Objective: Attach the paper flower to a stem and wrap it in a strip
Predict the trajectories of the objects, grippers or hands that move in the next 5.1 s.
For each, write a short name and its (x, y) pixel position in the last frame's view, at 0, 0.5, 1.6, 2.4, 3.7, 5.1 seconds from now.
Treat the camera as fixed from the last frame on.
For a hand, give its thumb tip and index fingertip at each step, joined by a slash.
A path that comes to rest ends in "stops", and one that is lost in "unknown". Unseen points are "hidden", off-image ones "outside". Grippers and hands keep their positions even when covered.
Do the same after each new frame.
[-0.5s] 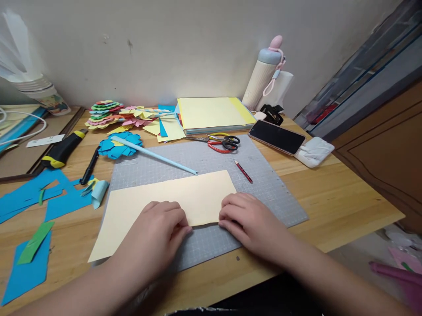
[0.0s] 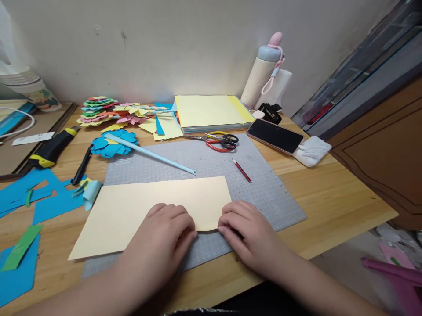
pale yellow paper sheet: (158, 207) (156, 206) (155, 203) (155, 203) (158, 202) (176, 211)
left hand: (192, 231)/(192, 238) (204, 227)/(196, 235) (199, 217)/(192, 230) (199, 218)/(195, 228) (199, 222)/(210, 231) (190, 239)/(187, 250)
right hand: (223, 226)/(221, 230) (227, 220)/(231, 227) (224, 216)/(235, 223) (225, 214)/(234, 222) (241, 230)/(234, 242) (230, 261)/(206, 239)

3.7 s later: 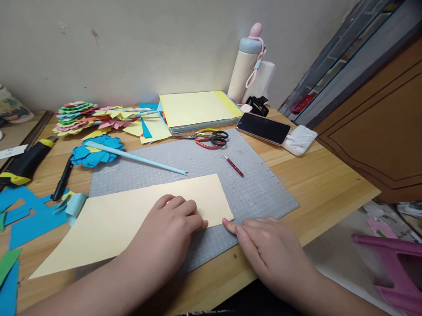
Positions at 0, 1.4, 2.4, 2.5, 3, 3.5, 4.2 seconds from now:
pale yellow paper sheet: (149, 209) (169, 217) (170, 214) (171, 215) (170, 217) stops
left hand: (194, 225)/(206, 232) (186, 244)/(184, 255) (175, 241)/(170, 252) (163, 249)/(157, 260) (134, 259)/(126, 274) (127, 264)/(124, 279) (102, 275)/(102, 291)
right hand: (237, 227)/(231, 240) (228, 261)/(203, 242) (203, 276)/(186, 241) (204, 273)/(187, 240) (204, 270)/(186, 241) outside/(146, 274) (172, 312)/(148, 273)

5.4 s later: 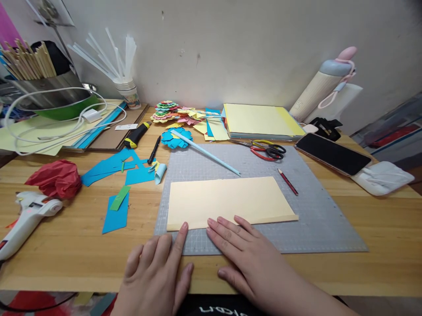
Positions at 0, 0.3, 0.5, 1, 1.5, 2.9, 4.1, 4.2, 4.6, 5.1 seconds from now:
pale yellow paper sheet: (226, 202) (226, 202) (226, 202) (226, 200) (226, 201) (225, 199) (227, 197) (227, 197) (227, 198) (229, 214)
left hand: (183, 258)/(187, 225) (161, 262)/(171, 228) (169, 259)/(171, 223) (183, 248)/(191, 224) (171, 252)/(178, 228) (167, 249)/(178, 222) (209, 227)/(215, 225) (212, 226)/(214, 226) (217, 222)/(214, 228) (219, 250)/(218, 250)
right hand: (220, 268)/(205, 233) (219, 269)/(205, 232) (220, 269)/(205, 232) (220, 269)/(205, 232) (189, 271)/(189, 226) (273, 239)/(254, 220) (235, 232)/(228, 223) (235, 228)/(231, 226) (230, 225)/(232, 230) (236, 242)/(240, 250)

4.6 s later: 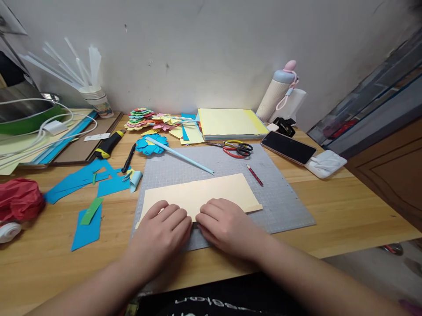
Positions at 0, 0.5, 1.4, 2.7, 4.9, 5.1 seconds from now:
pale yellow paper sheet: (198, 197) (197, 211) (189, 216) (212, 217) (205, 199) (208, 200)
black and yellow utility knife: (109, 145) (109, 145) (109, 145) (109, 145) hidden (205, 191)
left hand: (189, 221)/(187, 227) (183, 244)/(187, 246) (159, 253)/(177, 247) (144, 253)/(160, 254) unknown
right hand: (201, 222)/(204, 227) (201, 236)/(207, 242) (285, 201)/(284, 205) (248, 234)/(236, 230) (229, 220)/(216, 215) (220, 221)/(208, 200)

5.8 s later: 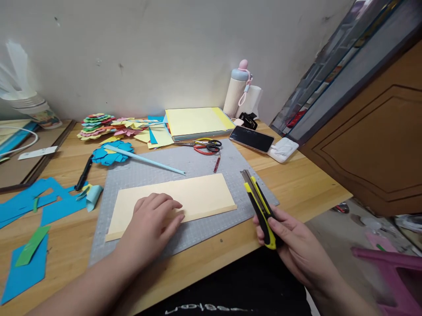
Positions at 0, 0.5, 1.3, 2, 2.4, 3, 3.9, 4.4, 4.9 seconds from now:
black and yellow utility knife: (260, 211) (268, 217) (270, 227) (268, 231) (267, 233) (253, 236) (261, 221) (254, 222) (252, 223)
left hand: (181, 214)/(182, 211) (173, 216)/(169, 219) (210, 212)/(211, 218) (205, 212)/(206, 217) (206, 213)/(207, 217) (207, 213)/(207, 215) (199, 211)/(202, 214) (195, 211)/(193, 214) (195, 211)/(193, 214)
right hand: (269, 217)/(258, 211) (271, 222)/(269, 215) (274, 232)/(264, 221) (269, 235)/(260, 225) (268, 236)/(258, 225) (254, 240)/(245, 230) (262, 224)/(255, 213) (258, 225)/(249, 215) (254, 227)/(245, 218)

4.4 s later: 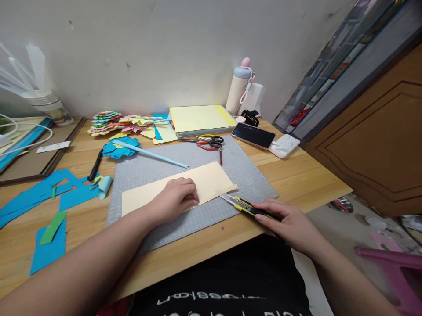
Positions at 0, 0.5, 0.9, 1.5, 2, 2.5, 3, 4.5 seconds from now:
black and yellow utility knife: (253, 212) (252, 213) (245, 217) (249, 217) (247, 218) (242, 215) (241, 215) (204, 208)
left hand: (198, 201)/(196, 203) (198, 201)/(196, 204) (198, 200)/(196, 203) (200, 203)/(198, 202) (201, 208)/(197, 208) (200, 206)/(197, 207) (201, 206)/(197, 208) (159, 230)/(168, 220)
right hand: (257, 214)/(250, 206) (253, 216)/(246, 209) (249, 223)/(241, 214) (251, 220)/(246, 212) (251, 220)/(239, 211) (247, 216)/(237, 212) (247, 217)/(236, 211) (219, 213)/(200, 208)

